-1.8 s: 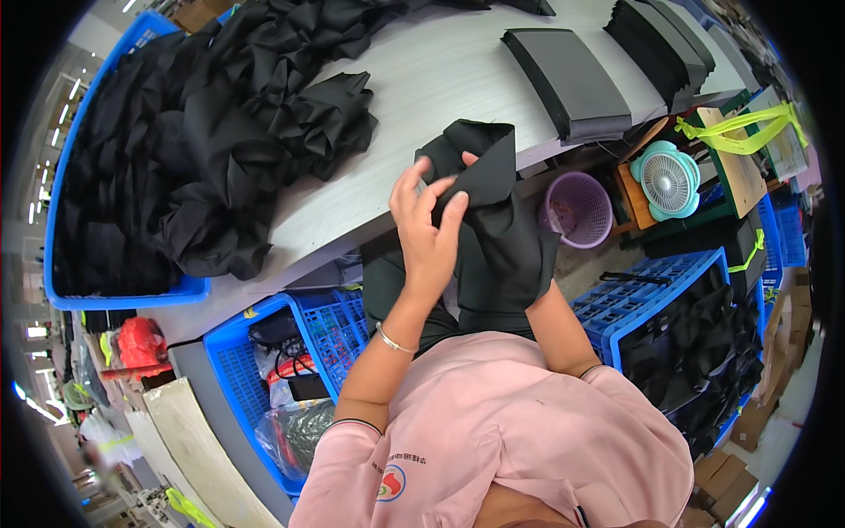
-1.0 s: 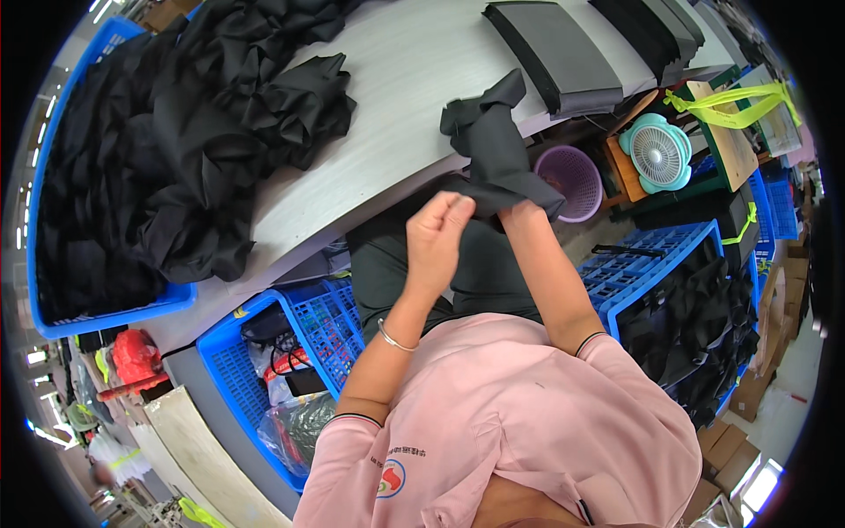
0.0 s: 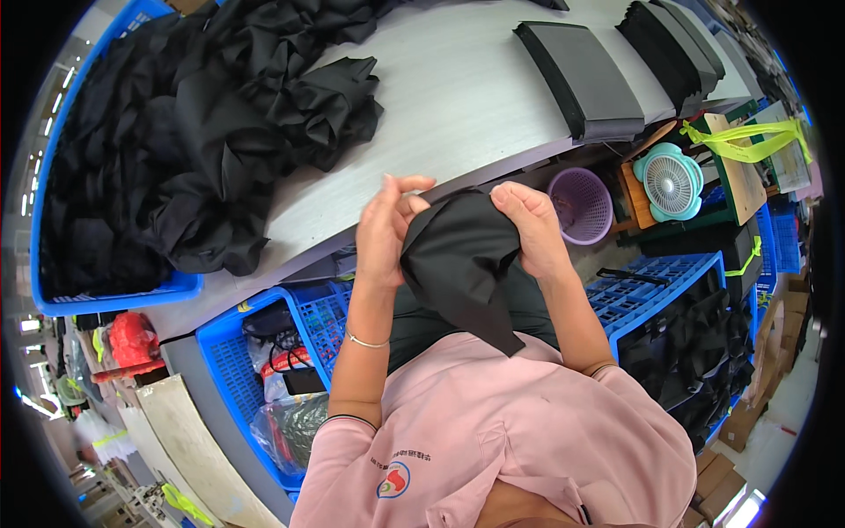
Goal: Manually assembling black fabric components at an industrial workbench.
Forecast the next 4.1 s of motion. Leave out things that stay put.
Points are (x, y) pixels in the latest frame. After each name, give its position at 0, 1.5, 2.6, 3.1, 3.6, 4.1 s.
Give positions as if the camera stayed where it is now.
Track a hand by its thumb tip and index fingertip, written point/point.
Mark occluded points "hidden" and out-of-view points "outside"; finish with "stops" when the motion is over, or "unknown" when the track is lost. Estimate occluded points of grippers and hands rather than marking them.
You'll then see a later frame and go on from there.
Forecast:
black fabric sleeve with strap loop: (462, 261) (409, 274) (426, 256) (430, 257) (433, 258) (430, 195)
left hand: (416, 190)/(437, 197) (418, 225)/(405, 192) (438, 231)/(443, 207) (436, 240)/(448, 216) (429, 243)/(447, 221) (389, 225)/(405, 208)
right hand: (492, 192)/(484, 209) (489, 230)/(486, 207) (513, 210)/(519, 180) (487, 227)/(488, 223) (498, 225)/(499, 201) (535, 169)/(518, 169)

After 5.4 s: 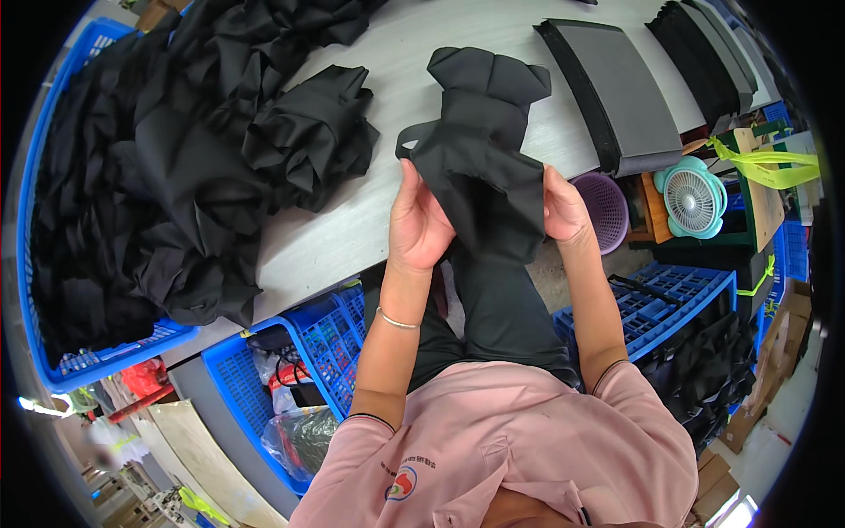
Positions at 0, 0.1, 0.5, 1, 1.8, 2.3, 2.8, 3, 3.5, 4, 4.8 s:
black fabric sleeve with strap loop: (481, 148) (477, 151) (475, 137) (445, 127) (443, 124) (443, 124) (443, 124) (443, 124) (443, 124) (490, 165) (505, 182)
flat grey-black insert panel: (623, 92) (623, 92) (623, 92) (623, 92) (625, 82) (536, 225) (511, 304) (494, 296) (505, 274) hidden hidden
left hand: (393, 163)/(441, 142) (395, 169)/(435, 149) (436, 195)/(435, 190) (442, 187)/(411, 169) (413, 236)/(376, 210) (511, 275)/(546, 259) (504, 330)/(549, 274) (515, 307)/(527, 268) (449, 230)/(438, 208) (512, 281)/(540, 270) (485, 301)/(488, 269)
right hand: (540, 176)/(501, 159) (546, 165)/(503, 162) (502, 185)/(509, 178) (485, 186)/(506, 127) (605, 107)/(618, 96) (537, 313)/(546, 304) (543, 353)/(539, 355) (549, 341)/(554, 326) (535, 306)/(535, 267) (494, 231)/(501, 216) (533, 215)/(507, 201)

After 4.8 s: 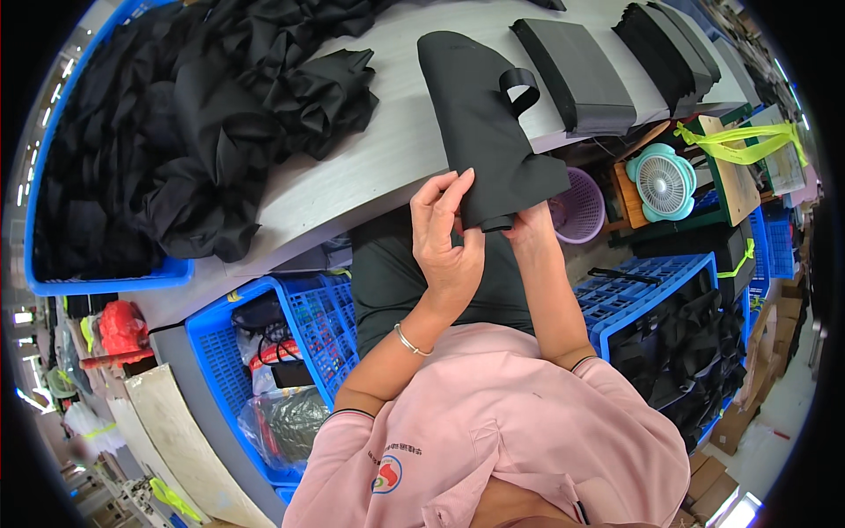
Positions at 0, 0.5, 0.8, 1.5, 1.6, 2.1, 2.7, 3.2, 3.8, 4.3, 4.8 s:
black fabric sleeve with strap loop: (482, 129) (467, 132) (465, 123) (461, 117) (451, 114) (451, 114) (445, 119) (431, 105) (436, 134) (450, 141) (440, 221)
left hand: (468, 221)/(468, 174) (473, 219)/(461, 168) (466, 222)/(445, 168) (448, 216)/(455, 207) (449, 210)/(455, 201) (421, 185)/(423, 186) (435, 192)/(424, 188) (496, 165)/(503, 162) (470, 146)/(480, 120) (424, 180)/(390, 158) (414, 232)/(405, 212)
right hand: (507, 157)/(485, 151) (503, 160)/(474, 154) (496, 153)/(467, 148) (445, 191)/(442, 169) (442, 191)/(439, 168) (433, 183)/(430, 171) (429, 185)/(431, 168) (421, 188)/(418, 161) (432, 209)/(426, 196) (442, 225)/(441, 211) (522, 246)/(523, 239)

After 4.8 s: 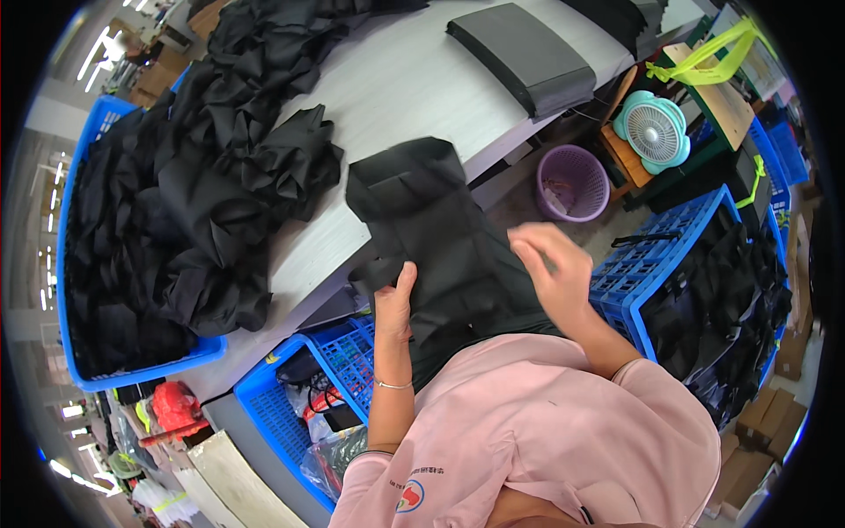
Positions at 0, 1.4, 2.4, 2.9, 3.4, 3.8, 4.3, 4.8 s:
black fabric sleeve with strap loop: (436, 244) (719, 258) hidden hidden hidden hidden hidden hidden
black fabric sleeve with strap loop: (297, 156) (297, 156) (297, 156) (297, 156) (297, 151) (382, 151) (413, 206) (452, 226)
left hand: (411, 263)/(400, 245) (482, 270)/(489, 255) (522, 245)/(526, 248) (298, 194)/(292, 181) (264, 164)/(265, 150) (379, 200)/(377, 177) (486, 269)/(482, 269) (529, 297)/(524, 295)
right hand: (511, 252)/(511, 244) (749, 254)/(748, 261) (698, 267)/(712, 253) (669, 230)/(670, 209) (533, 219)/(519, 199) (411, 215)/(399, 205) (452, 215)/(439, 211) (473, 218)/(456, 215)

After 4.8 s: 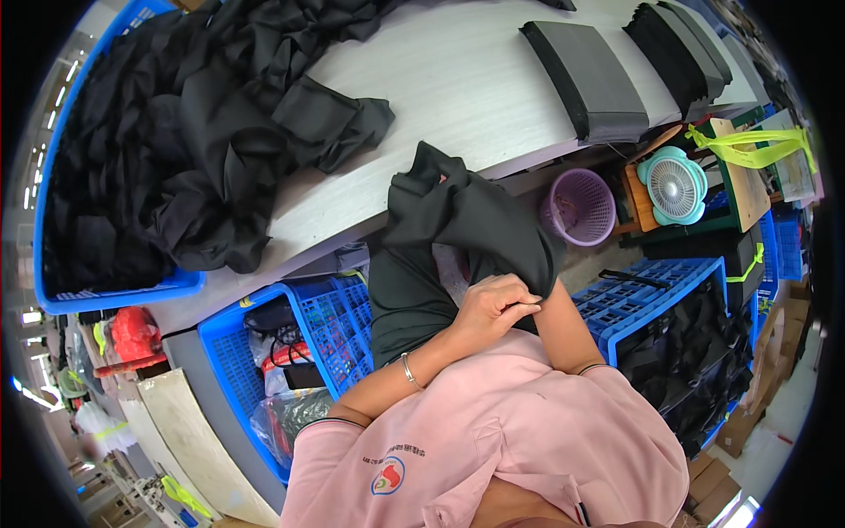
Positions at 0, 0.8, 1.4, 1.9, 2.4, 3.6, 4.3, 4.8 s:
black fabric sleeve with strap loop: (473, 218) (548, 247) (424, 223) (443, 271) (455, 273) (410, 289) (419, 249) (431, 237)
left hand: (532, 307)/(528, 303) (551, 342)/(552, 339) (359, 130)/(370, 131) (428, 189)/(438, 196) (413, 191)/(431, 202) (441, 212)/(437, 189) (464, 237)/(463, 225) (434, 242)/(438, 221)
right hand: (498, 217)/(480, 209) (526, 250)/(515, 237) (474, 328)/(480, 323) (473, 221)/(468, 223) (480, 204)/(473, 216) (474, 271)/(476, 273) (485, 232)/(500, 180) (512, 262)/(514, 255)

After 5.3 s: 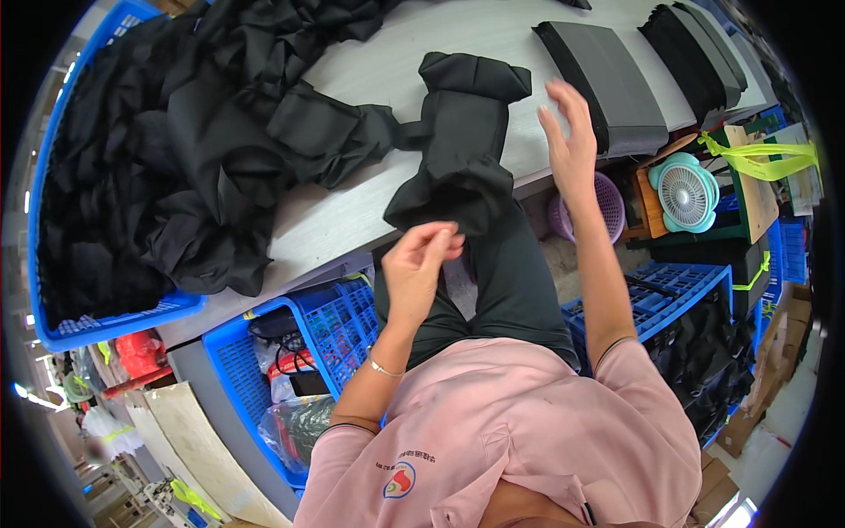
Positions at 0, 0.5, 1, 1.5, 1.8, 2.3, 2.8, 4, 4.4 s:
black fabric sleeve with strap loop: (459, 145) (466, 137) (466, 131) (458, 117) (463, 116) (460, 121) (471, 105) stops
flat grey-black insert panel: (614, 84) (614, 84) (614, 84) (614, 84) (614, 84) (614, 84) (614, 84) (528, 259) (520, 244)
left hand: (442, 231)/(442, 215) (438, 191)/(425, 169) (432, 175)/(419, 167) (398, 166)/(389, 167) (426, 175)/(412, 172) (408, 172)/(401, 164) (439, 168)/(414, 144) (508, 280)/(564, 242) (535, 266)/(535, 246)
right hand: (547, 112)/(549, 96) (489, 174)/(490, 158) (488, 194)/(477, 173) (499, 159)/(508, 151) (503, 157)/(507, 143) (462, 193)/(462, 169) (568, 133)/(589, 100) (551, 335)/(549, 338) (547, 310)/(552, 276)

